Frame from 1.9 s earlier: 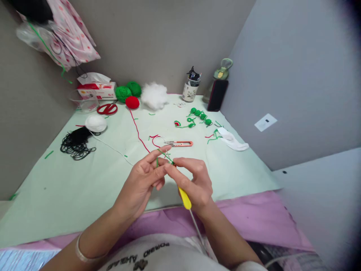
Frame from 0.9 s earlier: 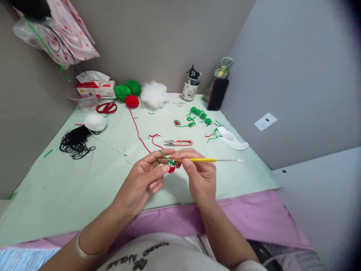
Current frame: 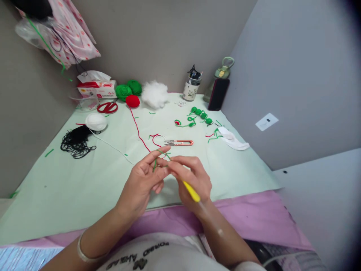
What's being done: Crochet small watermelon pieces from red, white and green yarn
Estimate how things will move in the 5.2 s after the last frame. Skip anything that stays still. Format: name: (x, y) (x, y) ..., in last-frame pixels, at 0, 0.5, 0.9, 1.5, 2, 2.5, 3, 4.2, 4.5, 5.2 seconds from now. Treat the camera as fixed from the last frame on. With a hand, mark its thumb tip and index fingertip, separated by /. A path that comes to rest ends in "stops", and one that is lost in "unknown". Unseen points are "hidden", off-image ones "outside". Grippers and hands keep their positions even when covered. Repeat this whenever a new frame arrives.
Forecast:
yellow-handled crochet hook: (192, 193) (208, 158) (196, 198) (204, 176) (202, 170) (203, 165) (198, 158) (191, 175) (215, 156) (213, 151)
small crocheted watermelon piece: (168, 166) (169, 164) (163, 159) (166, 163) (171, 166) (171, 165) (165, 160) (167, 167) (162, 164) (170, 163)
loose green yarn: (158, 155) (158, 153) (151, 151) (160, 152) (161, 152) (161, 153) (152, 147) (158, 150) (161, 184) (162, 184)
left hand: (175, 169)/(171, 148) (172, 163)/(170, 150) (167, 160)/(164, 148) (170, 159)/(171, 148) (174, 163)/(173, 147) (176, 165)/(175, 151) (170, 158)/(164, 138) (176, 165)/(173, 145) (166, 162)/(171, 151) (170, 159)/(172, 149)
right hand: (174, 171)/(164, 164) (194, 156)/(183, 158) (174, 176)/(165, 170) (182, 166)/(173, 162) (181, 164)/(172, 163) (184, 159)/(176, 158) (181, 158)/(172, 156) (172, 164)/(162, 159) (197, 153)/(188, 154) (199, 147)/(189, 148)

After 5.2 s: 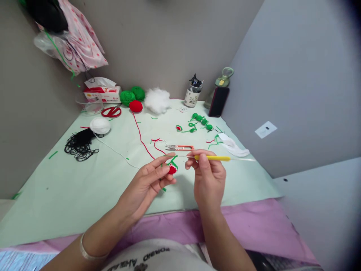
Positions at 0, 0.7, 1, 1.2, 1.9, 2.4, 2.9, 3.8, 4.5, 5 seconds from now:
yellow-handled crochet hook: (214, 158) (209, 190) (207, 197) (201, 202) (192, 199) (188, 203) (196, 195) (201, 194) (203, 182) (203, 186)
small crocheted watermelon piece: (172, 168) (167, 162) (167, 163) (168, 163) (169, 165) (166, 167) (165, 169) (168, 171) (170, 171) (171, 171)
loose green yarn: (164, 189) (164, 153) (163, 152) (163, 153) (155, 154) (152, 154) (153, 155) (153, 156) (153, 155) (156, 158)
left hand: (173, 164)/(175, 154) (167, 160)/(167, 150) (167, 160)/(167, 149) (168, 161)/(167, 150) (165, 160)/(165, 149) (162, 158)/(161, 147) (163, 159)/(165, 151) (165, 163)/(166, 153) (168, 166)/(166, 148) (170, 169)/(170, 155)
right hand: (200, 153)/(191, 154) (186, 179)/(177, 173) (185, 182)/(175, 175) (181, 183)/(171, 175) (176, 175)/(170, 172) (173, 179)/(164, 175) (176, 177)/(166, 174) (180, 179)/(171, 175) (183, 174)/(177, 172) (182, 175)/(177, 172)

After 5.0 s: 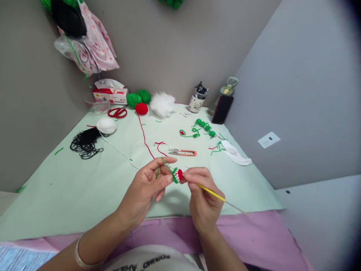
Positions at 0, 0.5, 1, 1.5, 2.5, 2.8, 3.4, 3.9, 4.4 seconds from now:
yellow-handled crochet hook: (210, 192) (213, 188) (212, 186) (212, 185) (211, 184) (210, 187) (207, 179) (208, 180) (212, 174)
left hand: (178, 173)/(177, 160) (174, 169)/(171, 165) (174, 169)/(169, 170) (174, 170)/(171, 169) (172, 168)/(169, 171) (170, 168)/(168, 171) (178, 174)/(173, 155) (180, 177)/(170, 150) (180, 179)/(173, 151)
right hand: (188, 180)/(185, 177) (193, 179)/(188, 177) (192, 179)/(187, 176) (191, 177)/(186, 177) (192, 177)/(186, 177) (190, 180)/(184, 178) (192, 174)/(186, 175) (192, 176)/(187, 175) (200, 170)/(193, 172)

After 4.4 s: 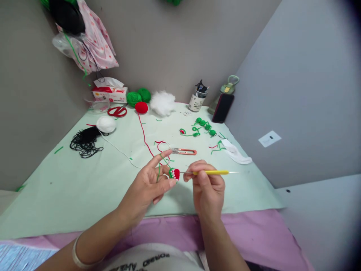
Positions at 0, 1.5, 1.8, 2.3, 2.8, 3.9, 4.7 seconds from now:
yellow-handled crochet hook: (212, 172) (212, 163) (174, 110) (159, 100) (130, 61) (173, 105) (207, 159)
small crocheted watermelon piece: (174, 174) (173, 172) (151, 125) (140, 117) (114, 87) (149, 119) (182, 159)
orange thread snips: (183, 151) (183, 151) (179, 151) (184, 134) (173, 134) (176, 143) (176, 143)
loose green yarn: (163, 157) (160, 188) (154, 151) (147, 150) (156, 145) (153, 138) (153, 138)
left hand: (180, 178)/(172, 150) (186, 154)/(181, 173) (160, 114)/(157, 124) (146, 113)/(144, 113) (124, 84)/(118, 81) (159, 109)/(158, 121) (186, 159)/(181, 161)
right hand: (200, 168)/(193, 170) (188, 158)/(180, 157) (181, 156)/(177, 151) (184, 125)/(171, 134) (164, 138)/(166, 144) (172, 137)/(176, 118) (185, 159)/(187, 153)

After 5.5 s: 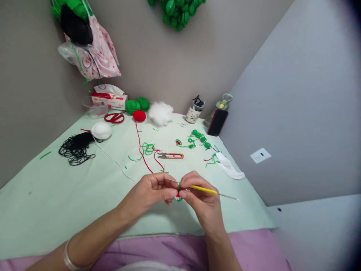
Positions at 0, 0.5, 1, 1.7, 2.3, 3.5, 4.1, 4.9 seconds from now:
yellow-handled crochet hook: (203, 189) (195, 186) (197, 188) (195, 184) (194, 183) (195, 185) (204, 185) (208, 197)
small crocheted watermelon piece: (178, 196) (180, 203) (179, 200) (181, 196) (183, 196) (182, 201) (186, 195) (182, 194)
left hand: (182, 192)/(179, 190) (176, 195)/(172, 200) (181, 194)/(177, 196) (180, 191)/(176, 194) (174, 186)/(165, 190) (166, 173)/(167, 180) (154, 173)/(161, 164) (183, 188)/(185, 178)
right hand: (179, 192)/(181, 189) (182, 196)/(186, 192) (181, 192)/(185, 189) (184, 187)/(187, 185) (186, 186)/(187, 185) (186, 193)/(187, 191) (190, 187)/(193, 188) (187, 192)/(190, 188)

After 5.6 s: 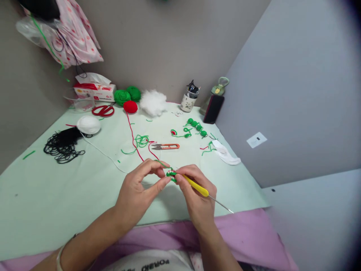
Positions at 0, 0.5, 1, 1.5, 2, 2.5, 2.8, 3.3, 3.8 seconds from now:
yellow-handled crochet hook: (196, 187) (189, 188) (192, 185) (196, 186) (193, 189) (199, 186) (203, 189) (200, 192) (201, 212)
small crocheted watermelon piece: (172, 177) (169, 174) (169, 175) (171, 178) (169, 178) (169, 180) (172, 184) (171, 182) (169, 181)
left hand: (171, 176)/(168, 172) (162, 174)/(170, 167) (168, 177)/(170, 160) (166, 173)/(168, 157) (169, 174)/(169, 157) (172, 178)/(168, 153) (174, 181)/(173, 158) (173, 180)/(164, 147) (173, 178)/(166, 151)
right hand: (177, 176)/(174, 176) (169, 178)/(168, 174) (173, 173)/(169, 173) (173, 178)/(170, 176) (173, 180)/(172, 178) (177, 180)/(173, 176) (183, 179)/(176, 175) (178, 183)/(172, 178) (177, 187)/(171, 182)

